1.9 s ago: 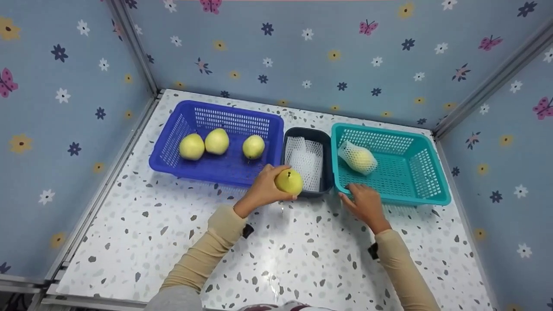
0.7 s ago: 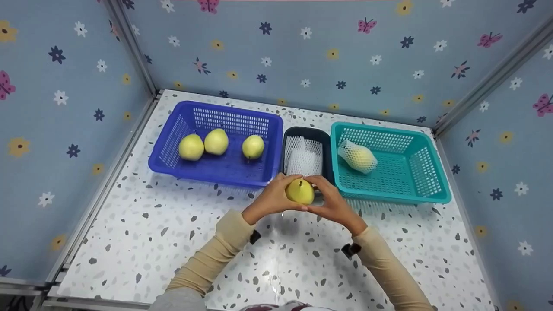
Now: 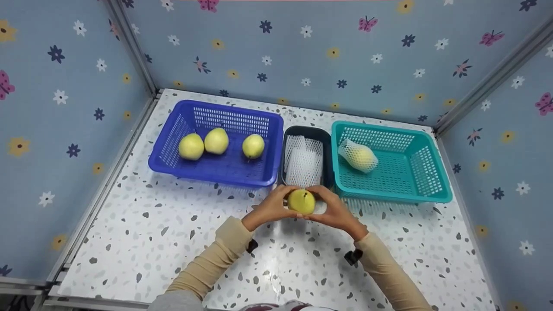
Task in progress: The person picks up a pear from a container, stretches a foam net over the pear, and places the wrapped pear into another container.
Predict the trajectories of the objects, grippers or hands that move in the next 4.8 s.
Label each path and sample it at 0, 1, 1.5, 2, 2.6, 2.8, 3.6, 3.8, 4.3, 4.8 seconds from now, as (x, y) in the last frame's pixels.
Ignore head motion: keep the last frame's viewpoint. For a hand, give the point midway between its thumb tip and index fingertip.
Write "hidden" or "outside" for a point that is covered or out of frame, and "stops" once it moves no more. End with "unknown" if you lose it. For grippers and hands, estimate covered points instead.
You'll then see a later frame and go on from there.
yellow-green pear: (302, 201) (298, 211) stops
left hand: (295, 198) (291, 209) (290, 208) (289, 208) (289, 208) (289, 209) (289, 209) (289, 209) (290, 209) (290, 202)
right hand: (299, 200) (296, 209) (309, 173) (303, 148) (300, 149) (297, 150) (292, 146) (294, 144) (302, 138) (315, 137)

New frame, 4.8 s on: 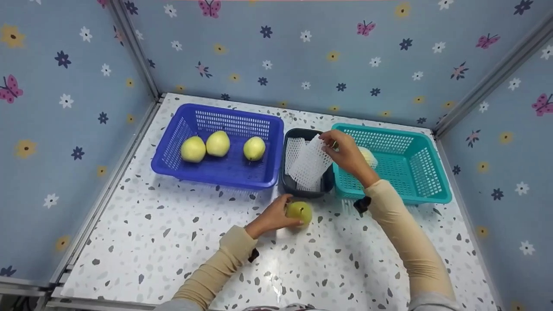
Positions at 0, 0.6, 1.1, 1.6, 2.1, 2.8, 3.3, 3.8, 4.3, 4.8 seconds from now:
white foam net sleeve: (310, 162) (308, 167) (306, 173) (304, 183) (304, 192) (304, 193) (303, 207) (301, 212) stops
left hand: (291, 203) (285, 174) (287, 170) (288, 169) (289, 174) (286, 178) (285, 188) (284, 196) (281, 198) (279, 199)
right hand: (314, 139) (320, 144) (320, 150) (311, 166) (298, 173) (306, 178) (305, 189) (304, 196) stops

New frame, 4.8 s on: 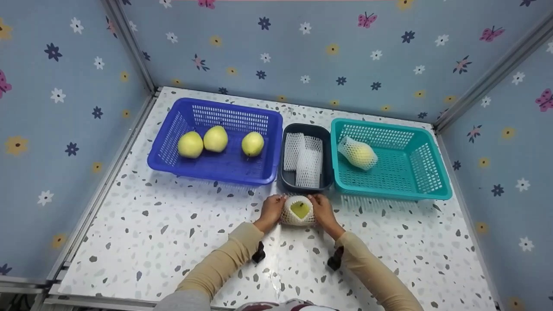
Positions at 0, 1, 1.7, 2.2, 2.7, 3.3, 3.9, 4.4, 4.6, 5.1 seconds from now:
yellow-green pear: (299, 210) (301, 207) (298, 200) (306, 202) (306, 199) (320, 190) (356, 163) (362, 158) (360, 163) (353, 168)
white foam net sleeve: (297, 212) (300, 210) (299, 204) (305, 205) (306, 202) (319, 193) (356, 163) (362, 158) (359, 162) (351, 167)
left hand: (278, 196) (281, 191) (287, 187) (288, 189) (291, 188) (295, 197) (276, 180) (255, 166) (253, 169) (252, 172)
right hand: (302, 194) (299, 193) (309, 187) (296, 198) (297, 196) (311, 189) (348, 162) (356, 157) (353, 159) (345, 165)

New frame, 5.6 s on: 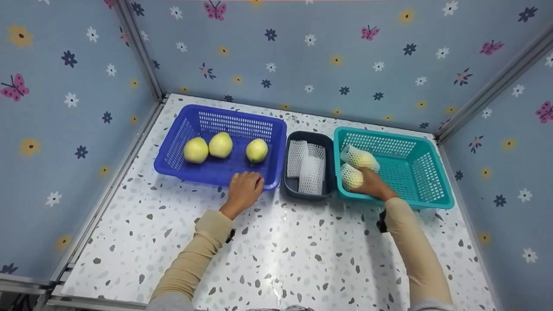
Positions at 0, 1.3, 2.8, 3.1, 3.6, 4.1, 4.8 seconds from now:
left hand: (256, 178) (256, 178) (256, 174) (254, 161) (252, 137) (257, 134) (258, 152)
right hand: (344, 175) (350, 172) (343, 189) stops

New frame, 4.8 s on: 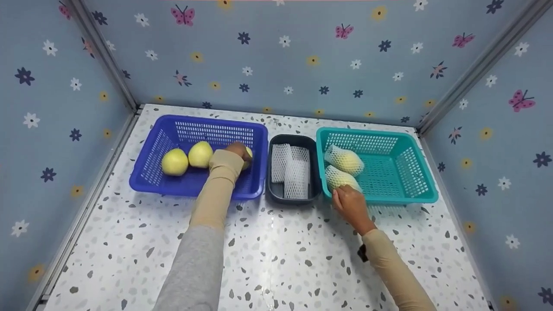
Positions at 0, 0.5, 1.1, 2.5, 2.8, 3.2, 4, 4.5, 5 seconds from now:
yellow-green pear: (245, 157) (244, 158) (245, 158) (276, 214) (280, 211) (282, 214) (290, 213) (290, 217) (289, 220)
left hand: (239, 160) (238, 157) (240, 159) (272, 203) (274, 202) (278, 204) (281, 208) (283, 213) (281, 217)
right hand: (330, 191) (329, 191) (330, 192) (319, 189) (293, 210) (280, 215) (289, 211) (286, 213) (286, 216)

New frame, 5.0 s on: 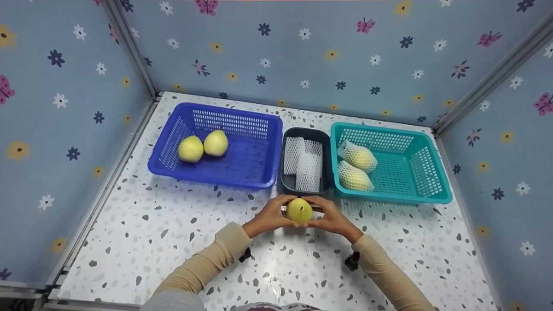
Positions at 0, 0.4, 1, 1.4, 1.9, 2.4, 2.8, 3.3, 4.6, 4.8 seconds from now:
left hand: (292, 208) (291, 209) (290, 208) (289, 207) (290, 208) (289, 208) (289, 208) (289, 208) (284, 179) (286, 175)
right hand: (296, 207) (296, 209) (303, 196) (304, 160) (302, 152) (303, 154) (299, 155) (301, 152) (319, 150) (322, 153)

